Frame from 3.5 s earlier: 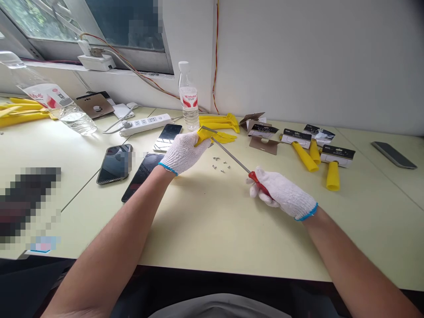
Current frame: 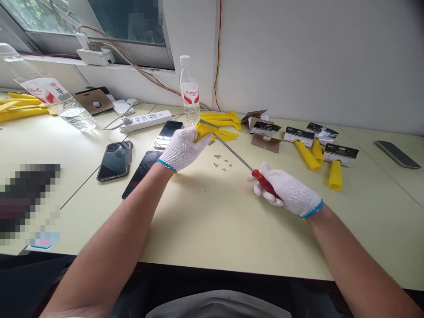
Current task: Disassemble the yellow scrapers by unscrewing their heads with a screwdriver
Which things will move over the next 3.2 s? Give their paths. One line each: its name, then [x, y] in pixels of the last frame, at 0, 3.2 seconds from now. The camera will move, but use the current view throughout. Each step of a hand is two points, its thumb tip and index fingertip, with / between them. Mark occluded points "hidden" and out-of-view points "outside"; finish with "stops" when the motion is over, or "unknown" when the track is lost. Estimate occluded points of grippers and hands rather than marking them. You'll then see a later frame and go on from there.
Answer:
red-handled screwdriver: [250, 168] [251, 159]
right hand: [255, 166]/[255, 185] [255, 167]/[258, 167]

